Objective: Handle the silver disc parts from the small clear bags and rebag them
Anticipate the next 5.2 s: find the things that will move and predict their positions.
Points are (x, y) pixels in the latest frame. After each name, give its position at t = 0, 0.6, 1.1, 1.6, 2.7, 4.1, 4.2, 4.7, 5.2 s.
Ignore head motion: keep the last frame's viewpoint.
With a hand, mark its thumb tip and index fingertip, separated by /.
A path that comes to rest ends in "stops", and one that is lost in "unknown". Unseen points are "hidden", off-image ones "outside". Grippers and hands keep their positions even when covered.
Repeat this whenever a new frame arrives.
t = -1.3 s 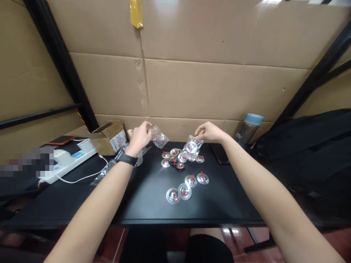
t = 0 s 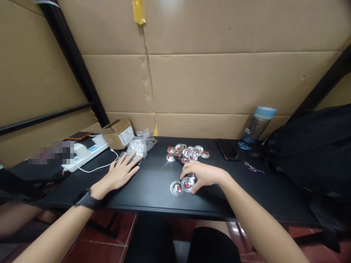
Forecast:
silver disc: (177, 188) (177, 188) (177, 188) (177, 188) (177, 188) (177, 188) (177, 188) (177, 188) (186, 184)
silver disc: (188, 183) (192, 150) (188, 151) (211, 149) (214, 151) (214, 151) hidden hidden hidden
silver disc: (194, 176) (194, 176) (194, 176) (194, 176) (189, 150) hidden hidden hidden hidden
silver disc: (199, 170) (199, 170) (199, 170) (199, 170) (199, 170) (192, 152) (193, 154) (212, 149) hidden
small red plastic piece: (188, 186) hidden hidden (161, 151) (161, 151) (161, 151) hidden hidden hidden
left hand: (136, 167)/(141, 157) (192, 154)/(192, 154) (185, 152)/(186, 154) (188, 166)/(190, 162) (185, 151)/(187, 151) (188, 151)/(190, 152) (183, 148)/(185, 149) (177, 158)/(177, 157) (184, 190)/(186, 183)
right hand: (192, 193)/(182, 180) (192, 154)/(197, 154) (190, 149)/(192, 150) (209, 147)/(209, 146) (191, 154)/(189, 145) (190, 161)/(188, 151) (194, 156)/(194, 148) (211, 154)/(214, 146) (199, 157)/(197, 151)

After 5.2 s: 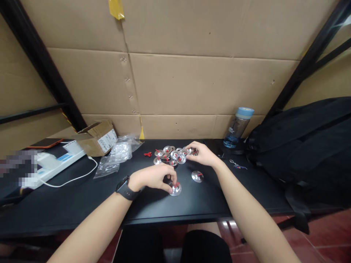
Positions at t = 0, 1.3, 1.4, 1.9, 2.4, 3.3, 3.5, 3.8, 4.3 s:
silver disc: (174, 188) (171, 154) (172, 155) (177, 155) (200, 149) hidden hidden hidden hidden
silver disc: (197, 176) (197, 176) (197, 176) (197, 176) (197, 176) (175, 157) (177, 155) (177, 157) (200, 149)
left hand: (173, 195)/(174, 187) (174, 156)/(168, 155) (172, 157)/(169, 156) (174, 161)/(173, 159) (149, 154)/(152, 153) (176, 161)/(177, 161) (173, 157)/(175, 157) (166, 156)/(168, 156) (149, 152)/(152, 151)
right hand: (187, 158)/(185, 152) (175, 155)/(178, 150) (173, 162)/(174, 148) (174, 162)/(174, 152) (197, 150)/(197, 146) (176, 158)/(178, 155) (174, 164)/(173, 150) (174, 165)/(173, 151) (201, 153)/(199, 147)

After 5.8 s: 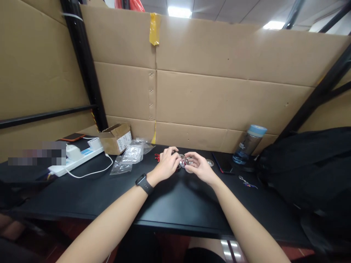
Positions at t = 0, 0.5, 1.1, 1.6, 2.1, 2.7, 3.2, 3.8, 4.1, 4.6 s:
silver disc: (184, 161) (210, 162) hidden hidden hidden hidden hidden hidden hidden hidden
silver disc: (168, 167) (168, 167) (168, 167) (183, 170) (188, 166) (206, 157) (208, 161) hidden hidden hidden
silver disc: hidden hidden hidden hidden hidden hidden (177, 167) (176, 167) (187, 164) (210, 156)
small red plastic piece: hidden hidden hidden hidden (186, 167) (172, 154) hidden hidden hidden hidden
small red plastic piece: hidden hidden hidden hidden hidden hidden hidden hidden (183, 164) (165, 154)
left hand: (179, 158)/(179, 159) (163, 156)/(164, 156) (168, 164)/(172, 164) (183, 167)/(185, 164) (183, 168)/(184, 168) (168, 157)/(170, 157) (173, 164)/(176, 163) (174, 166)/(174, 169) (180, 162)/(182, 163) (163, 154)/(163, 154)
right hand: (186, 167)/(186, 157) (210, 164)/(210, 161) (193, 163)/(191, 161) (181, 182)/(179, 171) (181, 175)/(181, 163) (201, 162)/(203, 155) (207, 163)/(207, 160) (200, 160)/(198, 157) (181, 172)/(181, 158) (206, 158)/(206, 152)

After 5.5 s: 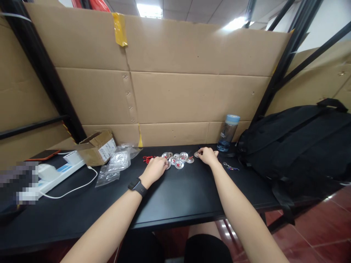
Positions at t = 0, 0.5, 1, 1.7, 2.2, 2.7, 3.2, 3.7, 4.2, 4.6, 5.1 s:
silver disc: (167, 165) (166, 160) (174, 161) (199, 154) (200, 154) (201, 155) hidden hidden hidden hidden hidden
silver disc: (179, 164) (179, 164) (179, 164) (179, 164) (177, 168) (178, 160) (199, 149) (199, 154) stops
silver disc: hidden hidden hidden hidden (158, 159) (158, 159) (158, 159) (158, 160) (174, 161) (173, 153) (178, 156)
left hand: (166, 165)/(167, 167) (167, 161)/(167, 163) (169, 160)/(170, 157) (165, 161)/(167, 159) (176, 170)/(177, 173) (173, 161)/(172, 160) (149, 154)/(150, 152) (155, 158)/(158, 158) (168, 160)/(170, 156) (170, 158)/(171, 157) (170, 160)/(171, 160)
right hand: (198, 154)/(198, 154) (200, 154)/(200, 152) (170, 167)/(167, 157) (198, 155)/(198, 153) (195, 152)/(193, 150) (173, 166)/(171, 160) (194, 151)/(194, 148) (198, 153)/(198, 154) (171, 167)/(170, 159) (176, 157)/(177, 151) (173, 163)/(173, 155)

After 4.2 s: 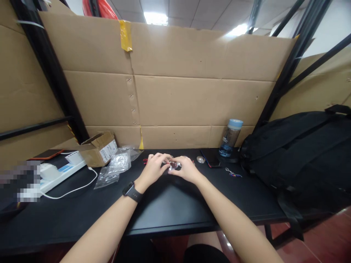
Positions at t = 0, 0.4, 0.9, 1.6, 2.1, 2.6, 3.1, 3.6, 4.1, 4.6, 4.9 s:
silver disc: (174, 165) (173, 157) (179, 160) (201, 157) (200, 160) (200, 159) (200, 158) (200, 158) (200, 158) hidden hidden
silver disc: (174, 164) (174, 164) (174, 164) (174, 164) (174, 163) (172, 167) (175, 168) (173, 159) (176, 162) (198, 152) (201, 158)
small red plastic piece: hidden hidden hidden hidden hidden hidden (172, 167) (174, 158) (173, 163) (154, 158) hidden
left hand: (169, 164)/(171, 160) (170, 162)/(172, 161) (171, 164)/(172, 164) (149, 158)/(147, 162) (173, 169)/(179, 167) (171, 165)/(174, 164) (173, 166)/(174, 160) (168, 162)/(168, 159) (172, 167)/(171, 161) (153, 160)/(154, 160) (160, 161)/(165, 160)
right hand: (171, 171)/(170, 163) (176, 161)/(178, 155) (173, 168)/(174, 159) (200, 158)/(199, 156) (199, 160)/(198, 158) (200, 159)/(197, 156) (171, 175)/(170, 166) (173, 164)/(175, 156) (170, 169)/(172, 160) (195, 155)/(197, 151) (198, 158)/(199, 157)

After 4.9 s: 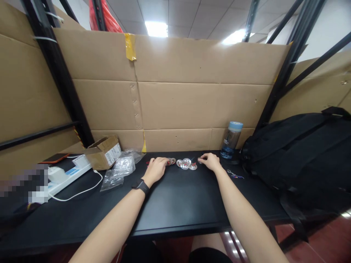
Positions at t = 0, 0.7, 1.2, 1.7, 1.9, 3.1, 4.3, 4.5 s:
silver disc: (167, 161) (178, 165) (201, 157) (200, 160) (201, 160) (201, 160) hidden hidden
silver disc: (172, 161) (172, 161) (172, 161) (172, 161) (170, 163) (181, 163) (201, 160) (201, 160)
small red plastic piece: (170, 163) (176, 166) (157, 163) hidden hidden hidden hidden hidden
left hand: (162, 164)/(167, 162) (172, 165)/(173, 164) (153, 161)/(156, 160) (168, 168)/(173, 163) (167, 167)/(172, 165) (168, 163)/(169, 164) (174, 169)/(176, 169) (174, 167)/(174, 169)
right hand: (200, 160)/(201, 160) (174, 172)/(173, 161) (202, 155)/(200, 152) (202, 158)/(201, 159) (201, 157)/(199, 156) (179, 169)/(178, 161) (178, 165)/(177, 165) (175, 165)/(173, 163)

